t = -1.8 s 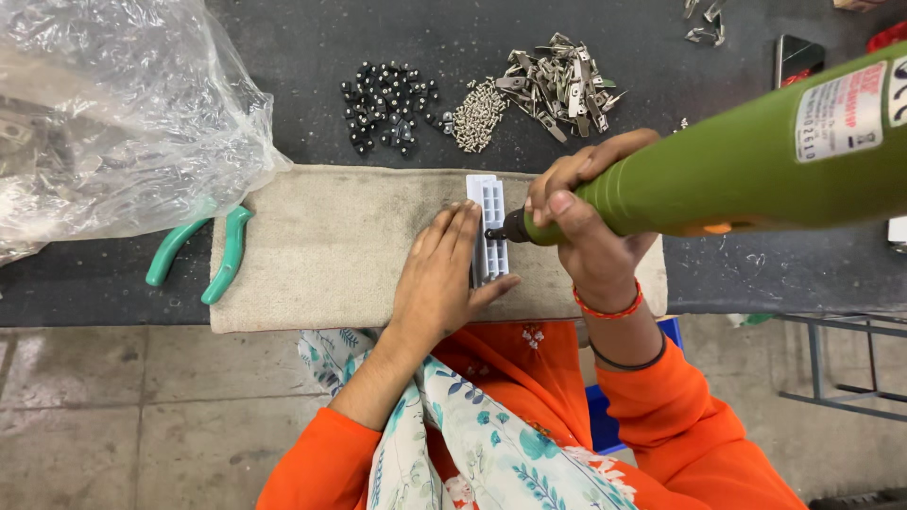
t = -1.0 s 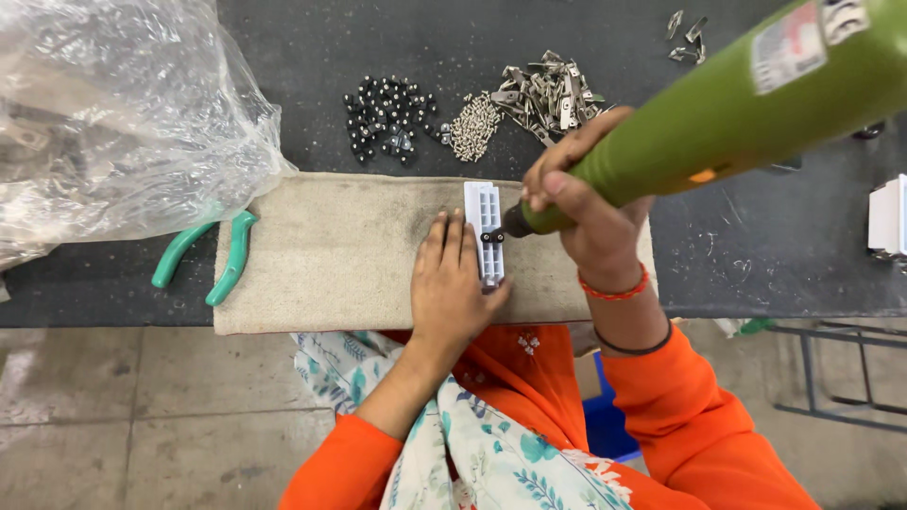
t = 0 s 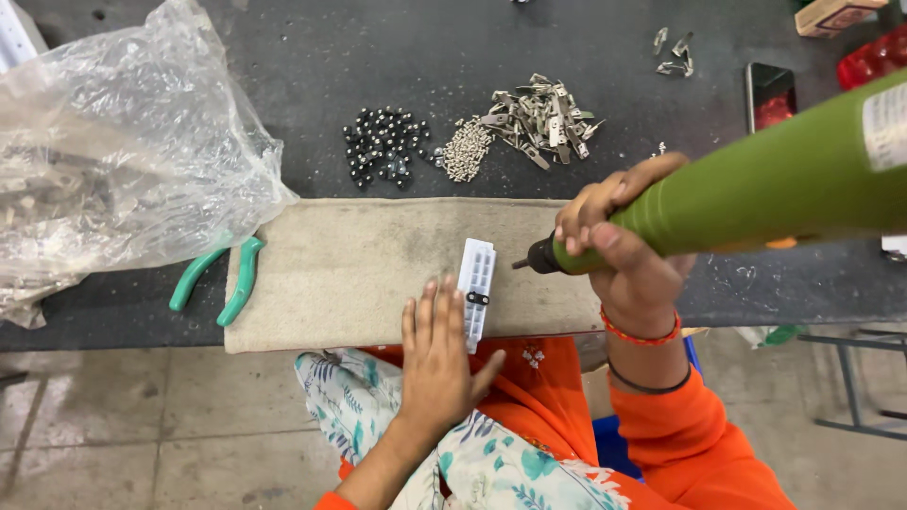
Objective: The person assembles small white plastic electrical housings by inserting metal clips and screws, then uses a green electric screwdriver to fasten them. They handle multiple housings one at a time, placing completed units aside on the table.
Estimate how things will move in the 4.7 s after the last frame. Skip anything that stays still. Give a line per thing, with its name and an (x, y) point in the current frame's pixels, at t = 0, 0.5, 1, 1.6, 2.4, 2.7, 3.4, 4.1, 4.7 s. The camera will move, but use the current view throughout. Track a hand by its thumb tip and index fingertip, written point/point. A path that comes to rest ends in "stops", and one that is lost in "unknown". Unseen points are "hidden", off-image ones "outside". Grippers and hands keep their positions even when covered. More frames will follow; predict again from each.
green electric screwdriver: (751, 191) (706, 209) (655, 176) (620, 167) (618, 176) (623, 175) (603, 175) (682, 142) outside
white plastic housing: (475, 293) (488, 258) (488, 254) (492, 254) (490, 250) (491, 251) (492, 252) (483, 251) (468, 250)
left hand: (501, 352)/(453, 287) (538, 299)/(480, 196) (518, 296)/(475, 201) (518, 299)/(481, 206) (518, 301)/(473, 196) (518, 302)/(473, 198) (519, 305)/(475, 201) (504, 297)/(466, 201) (493, 292)/(454, 200)
right hand: (603, 224)/(631, 200) (594, 239)/(621, 215) (565, 206)/(590, 187) (555, 206)/(576, 182) (543, 204)/(564, 180) (558, 206)/(578, 186) (557, 218)/(578, 196) (553, 214)/(573, 170) (663, 144)/(665, 136)

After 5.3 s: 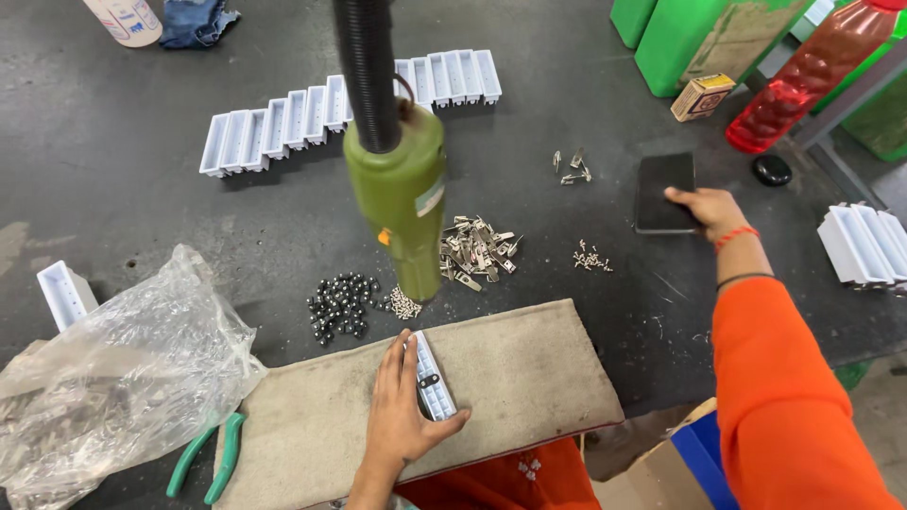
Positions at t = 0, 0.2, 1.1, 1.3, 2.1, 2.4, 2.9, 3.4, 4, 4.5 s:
white plastic housing: (429, 378) (429, 377) (427, 383) (427, 380) (426, 383) (425, 382) (425, 384) (413, 387) (403, 407) (405, 374)
black smartphone: (665, 193) (702, 195) (677, 207) (678, 198) (670, 206) stops
left hand: (465, 413)/(408, 338) (465, 414)/(408, 337) (461, 413)/(406, 340) (460, 414)/(407, 338) (457, 418)/(406, 339) (460, 418)/(408, 338) (459, 420)/(407, 348) (421, 415)/(370, 376) (426, 411)/(394, 359) (429, 365)/(404, 354)
right hand: (662, 187)/(670, 196) (742, 196)/(687, 184) (725, 171)/(655, 189) (714, 151)/(661, 181) (695, 256)/(697, 232) (698, 257)/(706, 234) (695, 259)/(702, 237) (694, 288)/(713, 275) (427, 415)/(416, 382) (448, 271)/(473, 177)

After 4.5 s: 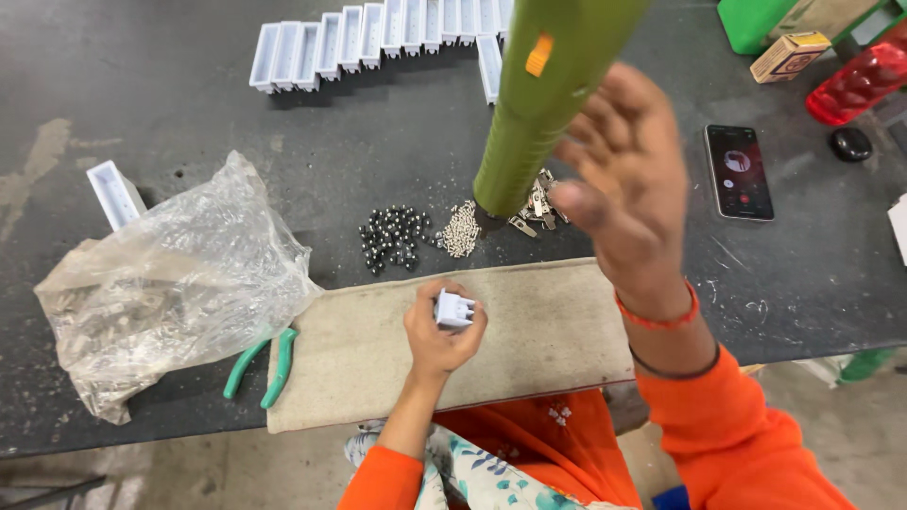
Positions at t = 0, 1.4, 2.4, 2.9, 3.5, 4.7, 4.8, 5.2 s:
green electric screwdriver: (553, 64) (654, 209) (482, 126) stops
white plastic housing: (453, 310) (472, 317) (476, 321) (471, 327) (470, 326) (460, 330) (456, 336) (435, 357)
metal clip: hidden hidden (527, 224) (546, 315) (552, 304) (557, 310) (555, 310) (552, 321)
left hand: (478, 304)/(455, 290) (495, 318)/(470, 296) (506, 317)/(480, 301) (500, 325)/(475, 304) (501, 326)/(475, 306) (491, 329)/(468, 309) (488, 332)/(460, 310) (463, 359)/(428, 336)
right hand: (564, 190)/(602, 90) (540, 282)/(547, 241) (519, 234)/(524, 227) (533, 317)/(537, 302) (549, 310)/(554, 302) (550, 316)/(556, 302) (550, 319)/(557, 304) (550, 331)/(553, 307)

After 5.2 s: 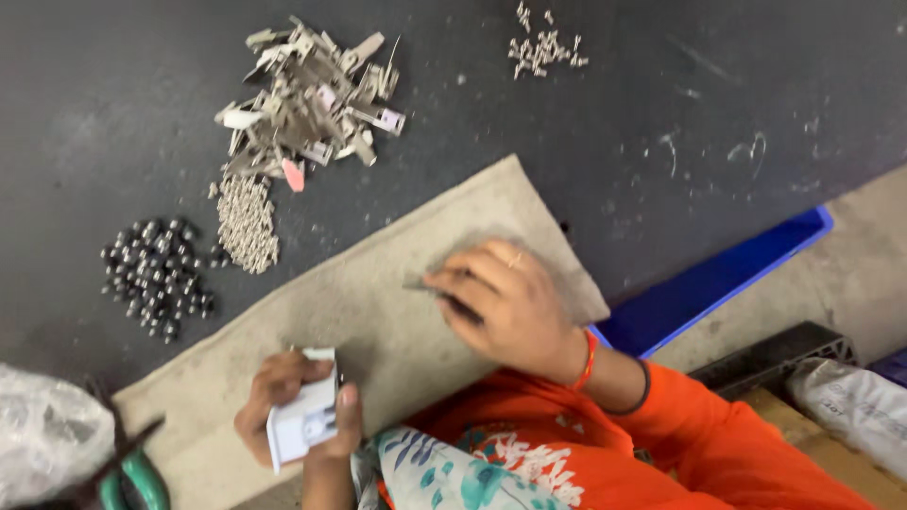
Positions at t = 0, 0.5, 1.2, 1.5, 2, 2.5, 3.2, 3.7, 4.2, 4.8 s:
white plastic housing: (305, 414) (310, 404) (330, 342) (346, 340) (346, 340) (346, 344) (324, 378) (329, 394) (339, 380) (343, 379)
metal clip: (439, 293) (424, 294) (434, 280) (373, 350) (335, 380) (333, 386) (328, 396) (338, 404) (344, 380) (349, 383)
left hand: (348, 384)/(283, 393) (351, 381)/(292, 395) (369, 318)/(321, 314) (385, 321)/(335, 325) (384, 334)/(339, 320) (382, 337)/(340, 322) (380, 369)/(284, 357) (380, 363)/(304, 373) (381, 353)/(319, 355) (390, 356)/(322, 354)
right hand: (442, 304)/(432, 278) (442, 311)/(429, 292) (438, 291)/(437, 268) (398, 363)/(388, 339) (367, 388)/(352, 373) (360, 392)/(345, 377) (344, 408)/(337, 394) (349, 414)/(343, 399) (309, 147)/(304, 131) (327, 138)/(326, 128)

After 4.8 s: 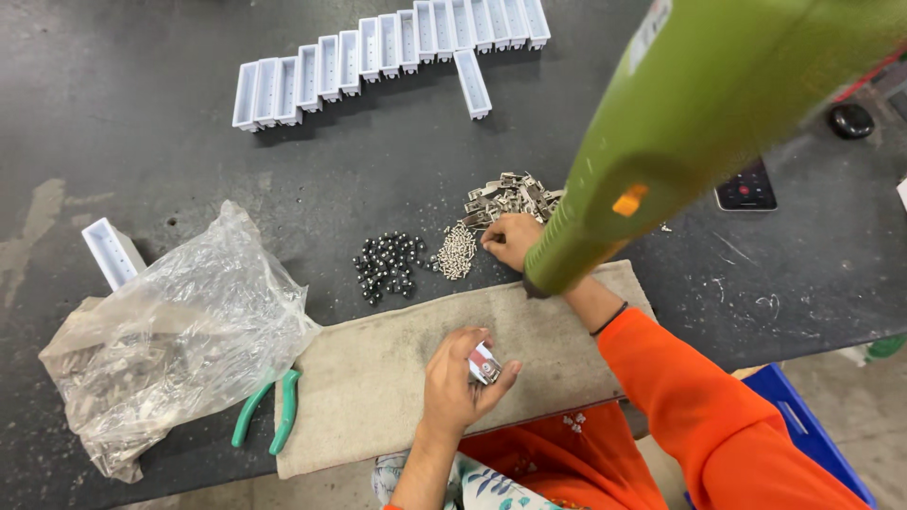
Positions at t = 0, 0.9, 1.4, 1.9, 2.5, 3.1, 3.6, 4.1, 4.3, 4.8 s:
green electric screwdriver: (659, 149) (659, 149) (659, 149) (659, 149) (659, 149) (801, 286) (799, 316) (805, 355) (803, 393) (799, 376)
metal clip: (485, 368) (490, 365) (492, 370) (497, 368) (496, 362) (500, 360) (501, 360) (500, 361) (504, 365) (509, 372)
small silver screw: hidden (517, 315) (497, 372) (503, 368) (502, 366) (506, 362) (508, 360) (507, 362) (511, 367) hidden
left hand: (517, 362)/(484, 332) (524, 364)/(486, 330) (523, 371)/(489, 331) (522, 372)/(493, 330) (530, 353)/(490, 326) (527, 358)/(490, 324) (528, 361)/(490, 323) (529, 362)/(492, 326) (537, 363)/(496, 332) (543, 371)/(503, 339)
right hand: (487, 244)/(486, 240) (524, 315)/(523, 302) (512, 377)/(501, 366) (512, 368)/(509, 357) (628, 284)/(606, 210) (612, 349)/(608, 316) (609, 369)/(603, 333) (594, 380)/(599, 347) (603, 399)/(609, 360) (589, 387)/(595, 356)

